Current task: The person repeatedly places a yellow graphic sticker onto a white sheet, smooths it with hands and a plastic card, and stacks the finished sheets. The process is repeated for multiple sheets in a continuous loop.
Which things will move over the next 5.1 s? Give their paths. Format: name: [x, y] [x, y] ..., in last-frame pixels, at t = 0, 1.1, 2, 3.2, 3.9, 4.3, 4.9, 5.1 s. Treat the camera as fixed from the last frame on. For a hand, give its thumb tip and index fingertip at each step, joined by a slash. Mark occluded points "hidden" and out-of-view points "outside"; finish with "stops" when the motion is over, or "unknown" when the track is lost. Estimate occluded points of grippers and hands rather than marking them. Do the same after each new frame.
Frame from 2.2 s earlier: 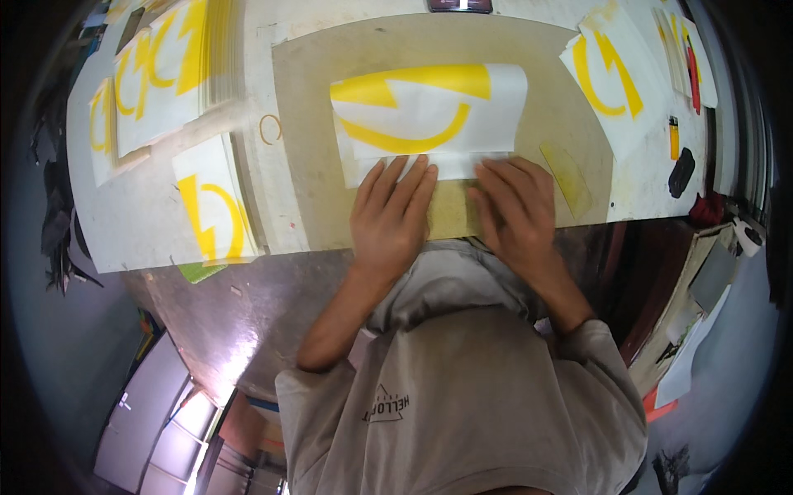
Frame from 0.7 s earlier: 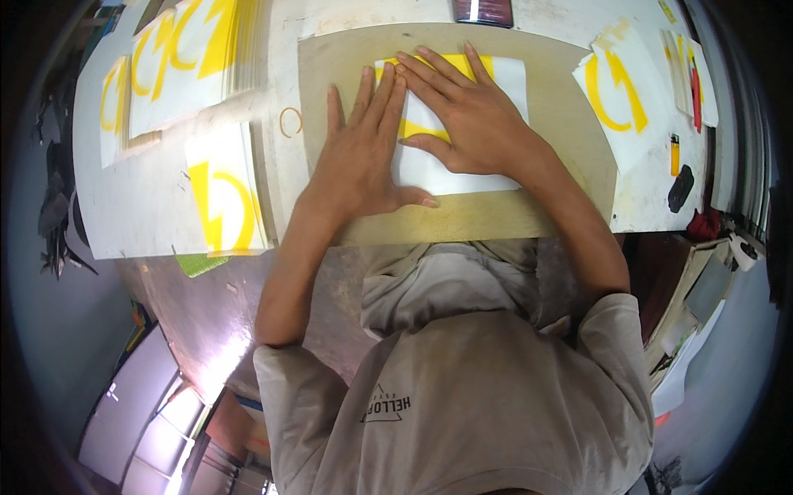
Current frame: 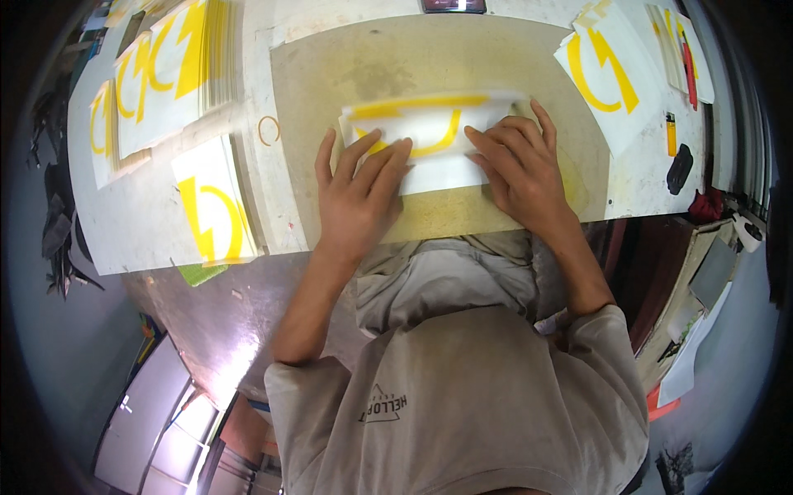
white sheet with yellow logo: [431, 142] [429, 141] [425, 140] [430, 132] [437, 133] [432, 144] [418, 154] [418, 156]
translucent yellow plastic scraper: [571, 182] [571, 182] hidden [486, 129] [365, 179] [442, 227] [438, 230] [457, 202]
left hand: [403, 180]/[404, 146] [395, 213]/[393, 185] [417, 182]/[397, 109] [431, 177]/[380, 118] [414, 77]/[441, 91] [415, 152]/[434, 111] [427, 218]/[417, 145] [421, 238]/[419, 148]
right hand: [484, 163]/[469, 134] [465, 204]/[462, 176] [471, 136]/[448, 108] [493, 149]/[488, 127] [398, 184]/[393, 170] [453, 257]/[444, 235] [472, 233]/[445, 210] [496, 215]/[480, 191]

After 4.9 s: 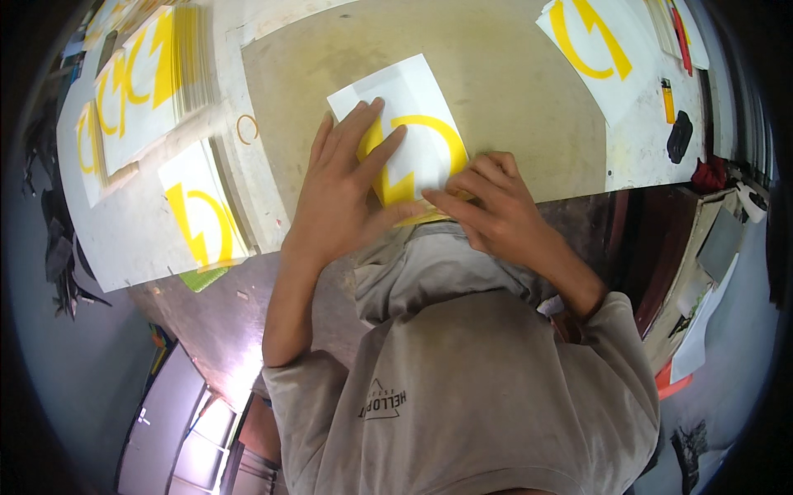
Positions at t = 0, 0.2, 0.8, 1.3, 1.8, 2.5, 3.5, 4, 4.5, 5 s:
white sheet with yellow logo: [403, 139] [403, 141] [250, 144] [196, 209] stops
white sheet with yellow logo: [593, 47] [593, 47] [593, 47] [589, 39] [422, 114] [424, 145] [391, 94] [382, 88] [387, 113] [381, 97]
translucent yellow plastic scraper: [428, 215] [444, 184] [536, 141] stops
left hand: [418, 204]/[400, 129] [413, 226]/[403, 132] [243, 230]/[219, 217] [225, 266]/[213, 252] [352, 118]/[370, 100] [342, 153]/[363, 142] [346, 149]/[334, 92] [386, 172]/[391, 144] [396, 201]/[389, 167] [386, 185]/[362, 142]
right hand: [466, 216]/[435, 194] [490, 195]/[471, 171] [587, 119]/[612, 96] [601, 93]/[602, 76] [489, 159]/[495, 125] [499, 137]/[468, 117] [472, 145]/[456, 97] [459, 119]/[468, 88] [435, 198]/[433, 170] [332, 115]/[322, 56]

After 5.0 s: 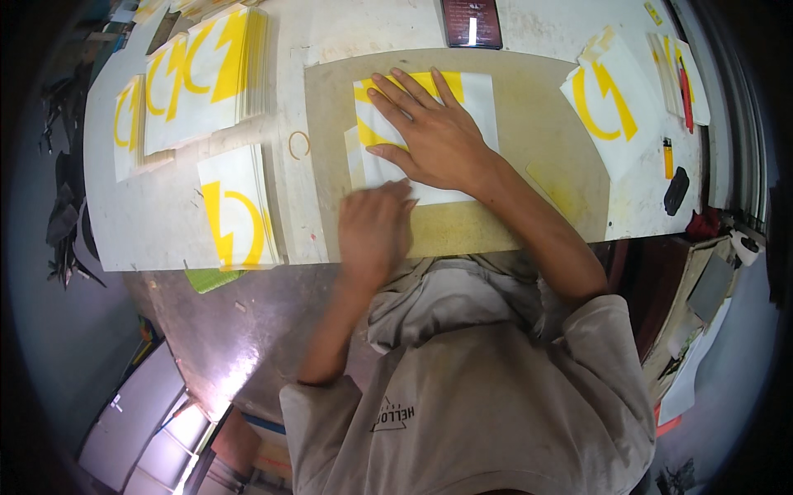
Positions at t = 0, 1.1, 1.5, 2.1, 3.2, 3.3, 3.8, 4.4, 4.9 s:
white sheet with yellow logo: [424, 139] [427, 154] [425, 162] [425, 163] [422, 163] [429, 166] [430, 166] [436, 160] [438, 161]
translucent yellow plastic scraper: [555, 191] [555, 191] [555, 191] [555, 191] [555, 191] [555, 191] [557, 190] [558, 190] [507, 165]
left hand: [413, 219]/[398, 176] [388, 208]/[398, 177] [415, 228]/[411, 196] [406, 228]/[405, 190] [434, 245]/[419, 192] [460, 248]/[444, 194] [443, 214]/[428, 164] [443, 201]/[400, 141] [443, 200]/[397, 142]
right hand: [376, 147]/[375, 91] [471, 196]/[462, 174] [464, 220]/[461, 196] [463, 226]/[459, 197] [486, 224]/[483, 198] [485, 218]/[481, 191] [444, 124]/[441, 111] [551, 197]/[583, 171] [516, 189]/[520, 179]

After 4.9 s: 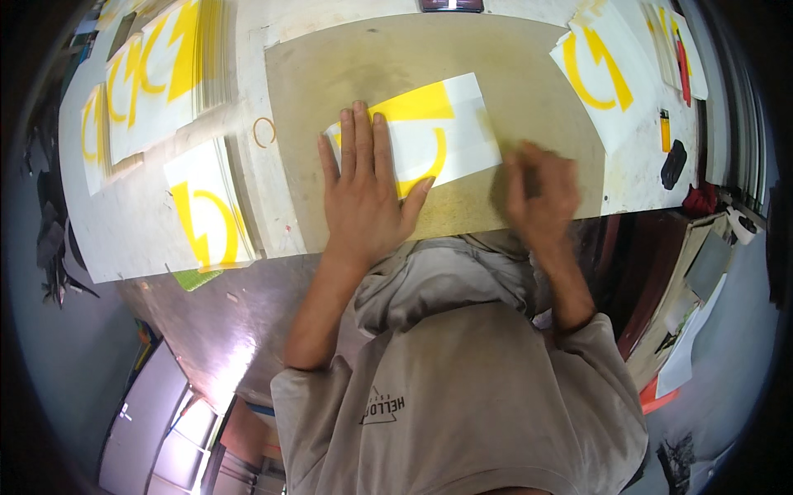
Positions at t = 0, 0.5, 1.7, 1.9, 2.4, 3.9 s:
white sheet with yellow logo: [419, 136] [440, 156] [433, 159] [438, 166] [434, 168] [388, 126]
translucent yellow plastic scraper: [494, 139] [524, 125] [446, 259] [456, 249] [454, 249] [513, 136]
left hand: [426, 178]/[373, 118] [457, 194]/[395, 133] [410, 187]/[404, 130] [424, 206]/[412, 145] [427, 204]/[428, 154] [414, 186]/[383, 128]
right hand: [505, 164]/[509, 152] [527, 127]/[540, 108] [475, 273]/[468, 261] [485, 262]/[477, 248] [485, 266]/[476, 256] [519, 143]/[547, 125]

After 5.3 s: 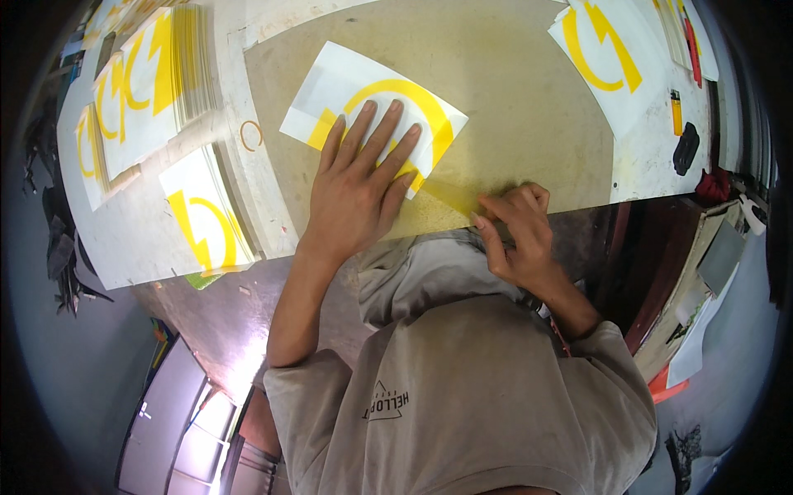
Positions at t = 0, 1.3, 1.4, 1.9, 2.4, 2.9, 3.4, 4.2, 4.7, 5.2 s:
white sheet with yellow logo: [374, 124] [165, 207] [174, 208] [186, 218] stops
white sheet with yellow logo: [606, 54] [606, 54] [606, 54] [603, 48] [462, 107] [396, 132] [436, 144] [427, 154] [412, 165] [410, 94]
translucent yellow plastic scraper: [454, 197] [519, 105] [535, 116] stops
left hand: [405, 175]/[417, 130] [218, 281]/[208, 273] [215, 277]/[213, 262] [223, 277]/[214, 263] [366, 116]/[374, 83] [316, 180]/[308, 166] [349, 162]/[331, 141] [335, 158]/[326, 145] [353, 164]/[369, 154] [372, 174]/[343, 109]
right hand: [484, 218]/[484, 199] [543, 125]/[556, 103] [542, 127]/[555, 103] [594, 103]/[607, 81] [489, 187]/[491, 153] [483, 118]/[484, 92] [527, 129]/[533, 130] [511, 128]/[480, 114] [460, 129]/[436, 129] [466, 133]/[462, 104]

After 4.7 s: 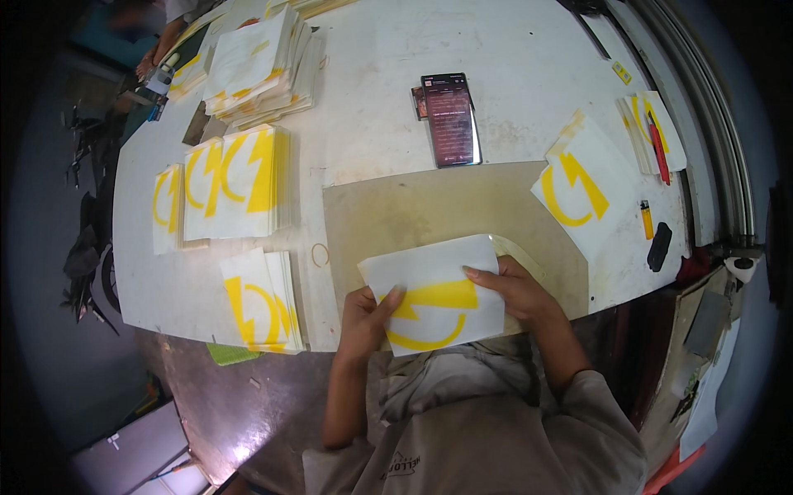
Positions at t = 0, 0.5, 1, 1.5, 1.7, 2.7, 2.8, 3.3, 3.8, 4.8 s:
white sheet with yellow logo: [434, 295] [436, 244] [428, 250] [431, 267] [434, 273] [422, 260] [424, 260] [426, 273] [425, 267] [436, 256]
left hand: [392, 290]/[403, 285] [406, 299]/[388, 249] [426, 304]/[430, 285] [430, 338]/[421, 305] [427, 343]/[416, 309] [434, 341]/[404, 303] [434, 341]/[404, 304] [434, 340]/[403, 306] [433, 338]/[403, 303] [437, 338]/[408, 301]
right hand: [469, 269]/[452, 269] [473, 272]/[472, 250] [474, 275]/[487, 254] [451, 334]/[449, 308] [481, 325]/[483, 302] [401, 265]/[399, 215] [416, 257]/[415, 214] [407, 303]/[405, 258] [391, 295]/[375, 252] [401, 311]/[390, 282]

